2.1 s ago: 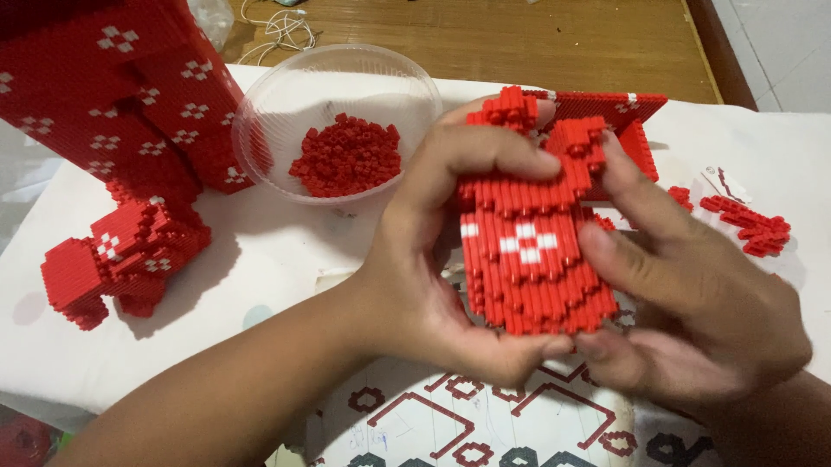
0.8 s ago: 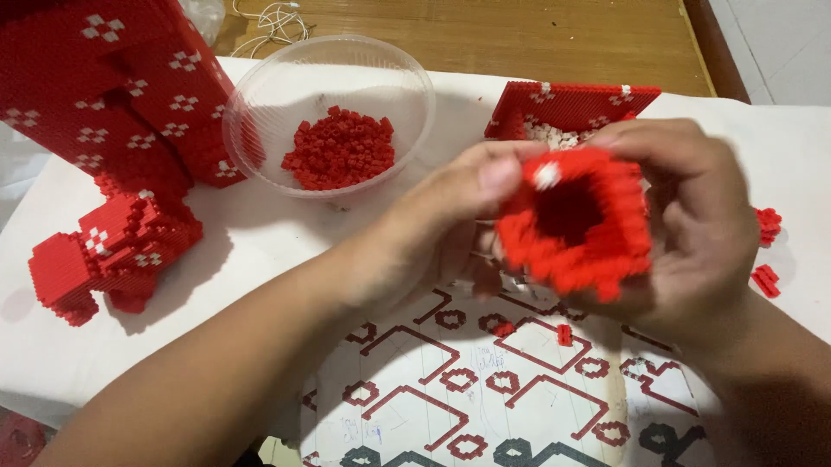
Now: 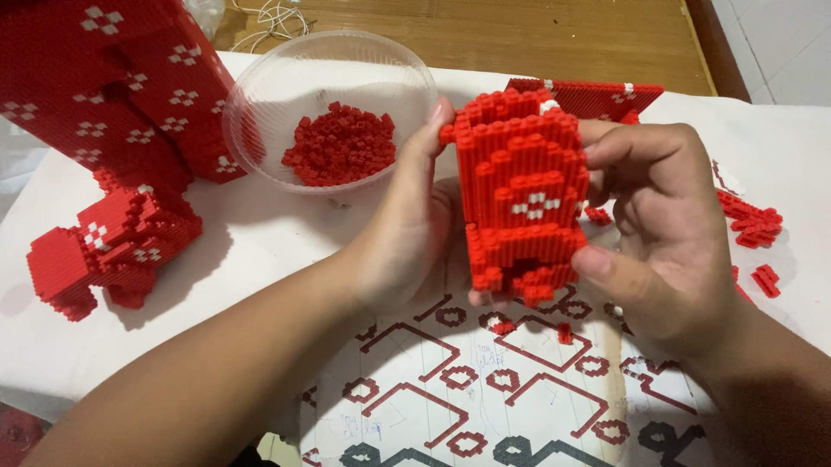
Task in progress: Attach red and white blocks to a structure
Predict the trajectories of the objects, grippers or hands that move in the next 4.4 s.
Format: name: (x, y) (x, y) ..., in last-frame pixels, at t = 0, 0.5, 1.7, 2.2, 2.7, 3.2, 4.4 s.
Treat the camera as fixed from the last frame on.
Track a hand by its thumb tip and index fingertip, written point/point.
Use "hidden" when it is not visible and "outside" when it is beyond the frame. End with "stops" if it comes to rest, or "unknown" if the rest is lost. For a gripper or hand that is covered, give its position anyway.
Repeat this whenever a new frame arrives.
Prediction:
hollow red block structure with white flower pattern: (519, 195) (550, 218) (538, 207) (493, 196) (499, 192) (503, 198) (515, 206)
left hand: (439, 103)/(574, 198) (474, 135)/(589, 206) (542, 228)/(574, 220) (453, 136)/(526, 153) (456, 155)/(520, 163) (472, 158)/(543, 158) (489, 188)/(541, 146)
right hand: (586, 252)/(599, 163) (569, 281)/(593, 145) (544, 264)/(562, 148) (543, 284)/(572, 154) (549, 273)/(576, 186) (556, 265)/(582, 178) (541, 257)/(593, 178)

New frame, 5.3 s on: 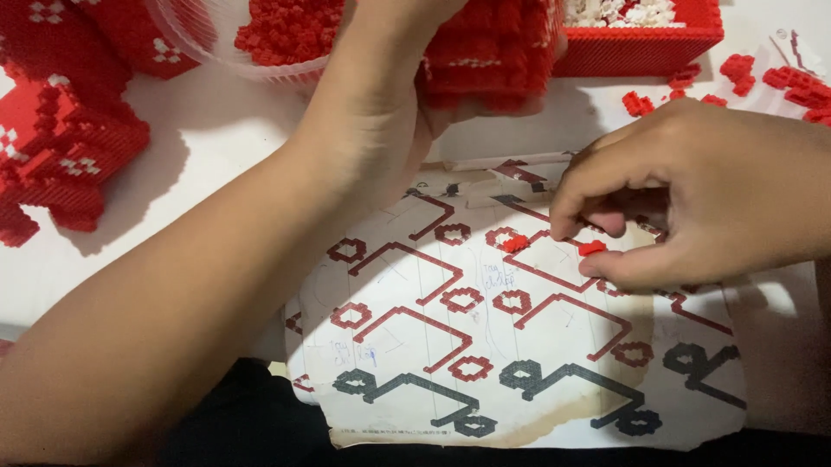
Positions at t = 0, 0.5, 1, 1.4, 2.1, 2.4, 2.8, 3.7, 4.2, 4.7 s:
hollow red block structure with white flower pattern: (491, 52) (508, 82) (560, 79) (556, 70) (554, 103) (576, 111) (571, 127) (571, 138) (585, 151) (600, 149)
small red block piece: (515, 243) (528, 244) (655, 148) (644, 119) (611, 155) (630, 176) (611, 192) (600, 201) hidden hidden
small red block piece: (592, 248) (610, 243) (636, 235) stops
left hand: outside (558, 14)/outside (616, 177)/(609, 15) (603, 174)/(596, 22) (564, 204)/(623, 86) (598, 241)/(652, 81) (559, 227)/(605, 143) (558, 231)/(592, 148) (556, 237)/(553, 158) (566, 237)/(574, 160)
right hand: (591, 266)/(565, 242) (551, 241)/(542, 231) (643, 145)/(690, 125) (635, 114)/(669, 88) (615, 174)/(623, 106) (635, 198)/(645, 117) (615, 215)/(618, 150) (605, 220)/(602, 161) (605, 230)/(591, 181) (620, 225)/(607, 174)

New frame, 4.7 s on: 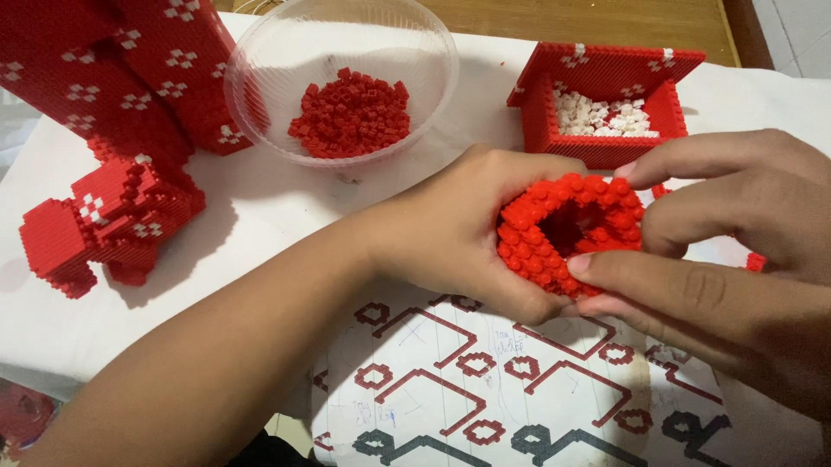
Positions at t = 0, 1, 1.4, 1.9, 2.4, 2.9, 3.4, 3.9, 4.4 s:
hollow red block structure with white flower pattern: (569, 233) (547, 243) (547, 238) (550, 242) (561, 245) (560, 244) (565, 246) (574, 221) (528, 109)
left hand: (546, 301)/(549, 241) (561, 359)/(573, 257) (571, 340)/(573, 249) (571, 332)/(570, 248) (578, 333)/(568, 260) (584, 332)/(572, 256) (583, 331)/(571, 263) (578, 320)/(615, 232) (607, 192)/(586, 135)
right hand: (590, 292)/(574, 253) (581, 309)/(576, 297) (589, 313)/(587, 294) (588, 300)/(583, 300) (601, 307)/(593, 305) (591, 300)/(593, 293) (603, 295)/(609, 314) (639, 315)/(639, 237) (577, 220)/(615, 229)

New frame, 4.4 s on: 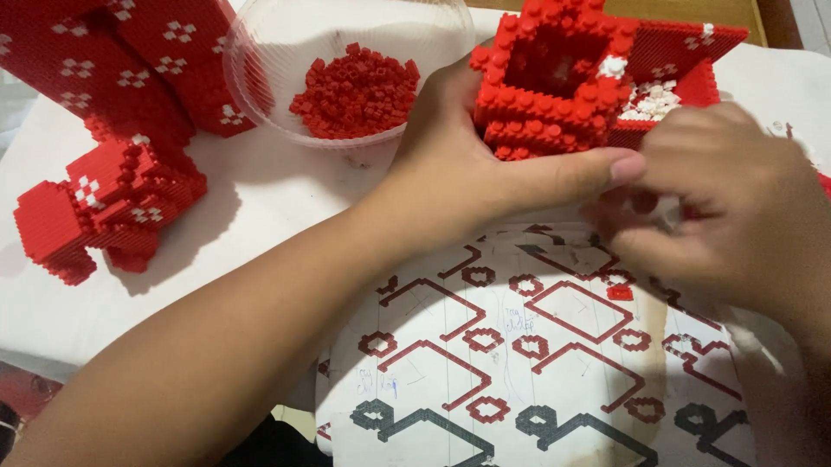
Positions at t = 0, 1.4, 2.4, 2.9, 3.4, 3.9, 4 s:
hollow red block structure with white flower pattern: (552, 80) (558, 117) (571, 114) (583, 148) (590, 170) (593, 223) (588, 217)
small white block: hidden hidden hidden (666, 79) (706, 71) (658, 278) (637, 267)
left hand: (636, 169)/(615, 110) (627, 224)/(604, 131) (633, 222)/(617, 96) (630, 250)/(632, 114) (627, 272)/(630, 143) (588, 333)/(639, 226) (590, 332)/(634, 228)
right hand: (599, 208)/(640, 217) (720, 54)/(740, 85) (628, 143)/(626, 138) (653, 86)/(672, 87) (691, 77)/(751, 29) (637, 322)/(703, 291) (626, 300)/(656, 272)

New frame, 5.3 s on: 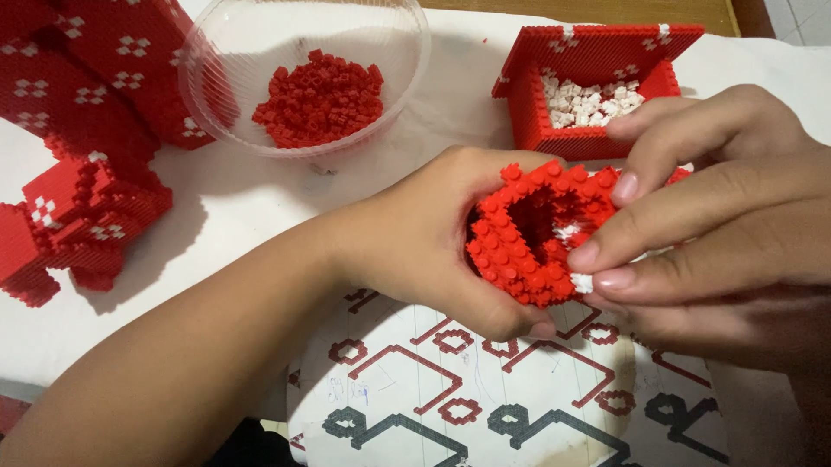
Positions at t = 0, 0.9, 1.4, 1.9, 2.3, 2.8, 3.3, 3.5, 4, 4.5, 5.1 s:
hollow red block structure with white flower pattern: (543, 233) (551, 238) (534, 211) (527, 221) (517, 222) (498, 147) (516, 202) (536, 247) (533, 251) stops
small white block: (582, 282) (589, 289) (576, 208) (550, 169) (526, 130) (488, 70) (532, 208) (561, 282) (551, 284) (556, 284) (563, 291)
left hand: (536, 330)/(568, 233) (543, 334)/(576, 248) (550, 305)/(542, 248) (527, 277)/(584, 220) (521, 281)/(573, 245) (476, 166)/(575, 143) (514, 284)/(580, 223) (520, 339)/(509, 291) (496, 342)/(494, 303) (497, 341)/(493, 304) (500, 346)/(503, 313)
right hand: (586, 302)/(597, 280) (596, 317)/(595, 297) (603, 250)/(607, 199) (573, 236)/(566, 185) (561, 229)/(561, 187) (632, 122)/(616, 75) (682, 76)/(651, 72) (637, 91)/(615, 84) (375, 68)/(362, 76) (378, 71)/(381, 92) (355, 64)/(347, 67)

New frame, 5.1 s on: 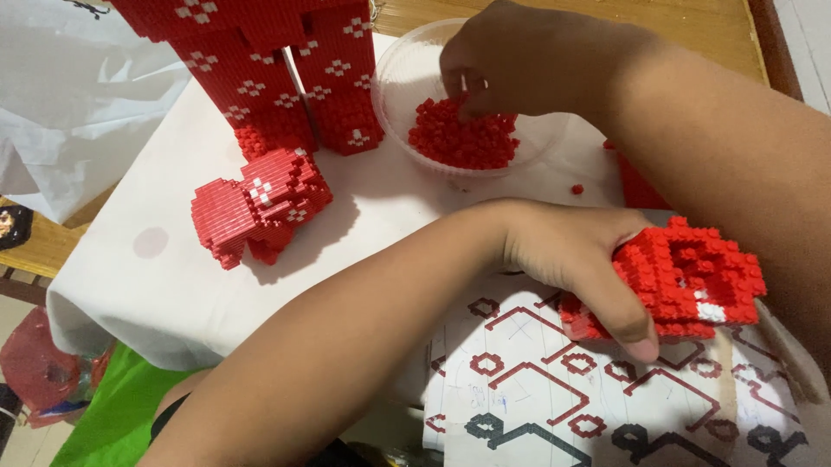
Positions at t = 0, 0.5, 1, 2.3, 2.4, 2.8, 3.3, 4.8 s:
hollow red block structure with white flower pattern: (678, 279) (677, 272) (654, 253) (672, 278) (671, 278) (671, 281) (655, 267) (632, 269)
small white block: (706, 311) (705, 303) (670, 280) (696, 321) (697, 322) (696, 325) (677, 257) (653, 251)
left hand: (642, 353)/(635, 327) (642, 345)/(641, 319) (625, 323)/(614, 286) (648, 358)/(693, 303) (649, 358)/(688, 301) (651, 358)/(669, 297) (653, 313)/(707, 271) (639, 303)/(685, 284)
right hand: (477, 102)/(467, 104) (468, 102)/(470, 106) (758, 264)/(785, 230) (697, 315)/(723, 331) (697, 317)/(723, 332) (699, 309)/(726, 335) (713, 282)/(714, 240) (689, 275)/(686, 245)

